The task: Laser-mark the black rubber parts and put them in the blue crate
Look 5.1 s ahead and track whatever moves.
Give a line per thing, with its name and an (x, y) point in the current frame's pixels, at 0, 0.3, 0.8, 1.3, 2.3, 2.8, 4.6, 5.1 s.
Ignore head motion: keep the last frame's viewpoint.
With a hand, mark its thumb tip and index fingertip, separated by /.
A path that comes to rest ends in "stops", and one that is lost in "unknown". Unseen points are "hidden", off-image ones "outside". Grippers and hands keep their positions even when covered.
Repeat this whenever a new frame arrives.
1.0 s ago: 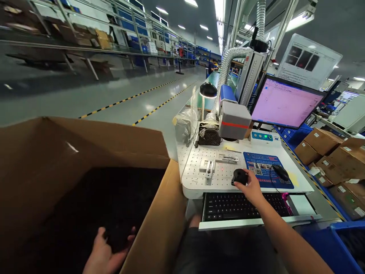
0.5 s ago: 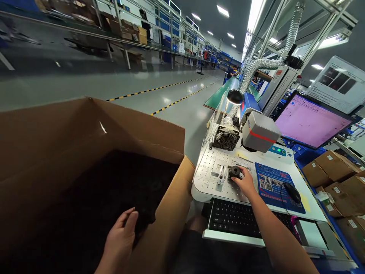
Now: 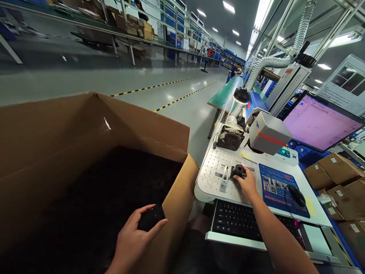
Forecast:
black rubber part: (239, 171) (239, 172) (240, 173) (238, 172) (238, 172) (238, 172) hidden outside
black rubber part: (151, 218) (152, 217) (155, 219) (162, 217) (158, 218) (156, 219) hidden hidden
left hand: (165, 217)/(153, 209) (166, 218)/(153, 209) (170, 218)/(156, 209) (176, 217)/(161, 207) unknown
right hand: (236, 176)/(240, 167) (236, 177)/(242, 169) (239, 179)/(245, 171) (254, 238)/(248, 227) (243, 189)/(247, 180) (234, 176)/(242, 168) unknown

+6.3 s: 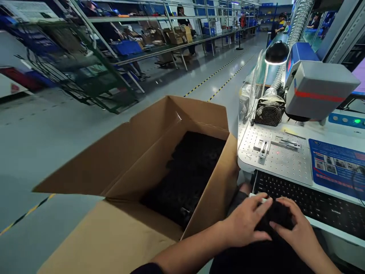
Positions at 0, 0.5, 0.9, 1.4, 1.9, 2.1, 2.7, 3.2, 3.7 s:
black rubber part: (277, 217) (280, 151) (276, 145) stops
left hand: (267, 235)/(265, 198) (214, 184)/(208, 178) (214, 185)/(208, 178) (214, 184)/(208, 178) (215, 184)/(209, 178) (215, 185)/(210, 178) (198, 178)/(194, 178) (197, 167)/(191, 162) (197, 166)/(192, 165)
right hand: (274, 219)/(278, 201) (275, 154)/(283, 147) (271, 148)/(278, 141) (270, 148)/(278, 142) (274, 150)/(281, 143) (273, 149)/(281, 142) (305, 226)/(307, 212) (309, 232)/(306, 221) (285, 210)/(279, 199)

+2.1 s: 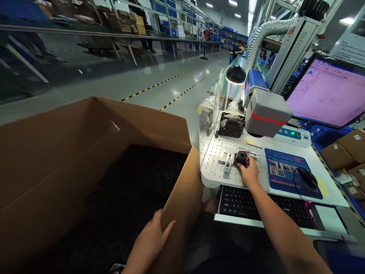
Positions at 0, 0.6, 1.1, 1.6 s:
left hand: (174, 218)/(167, 211) (149, 214)/(142, 215) (147, 197)/(137, 192) (148, 195)/(141, 195)
right hand: (239, 164)/(246, 156) (271, 239)/(271, 223) (274, 244)/(271, 233) (253, 227)/(248, 217)

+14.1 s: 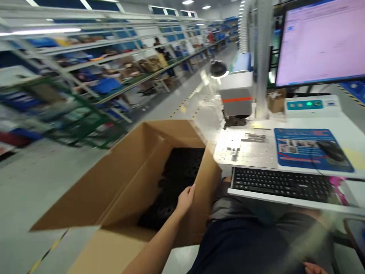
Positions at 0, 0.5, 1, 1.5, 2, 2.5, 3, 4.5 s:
black rubber part: hidden hidden hidden hidden hidden (225, 193) (249, 151) (243, 142)
black rubber part: hidden hidden hidden hidden hidden (206, 203) (199, 179) (198, 176)
left hand: (194, 187)/(194, 193) (178, 214)/(168, 203) (180, 216)/(177, 209) (179, 207)/(173, 202) unknown

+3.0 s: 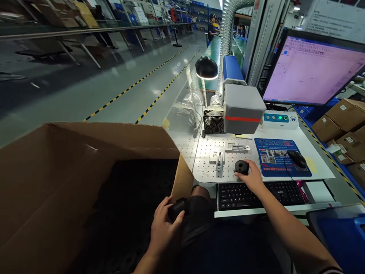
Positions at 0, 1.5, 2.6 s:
black rubber part: (242, 167) (230, 155) (231, 154)
left hand: (180, 210)/(177, 205) (176, 205)/(174, 202) (178, 204)/(174, 199)
right hand: (236, 173)/(242, 163) (230, 160)/(237, 151) (257, 210)/(250, 199)

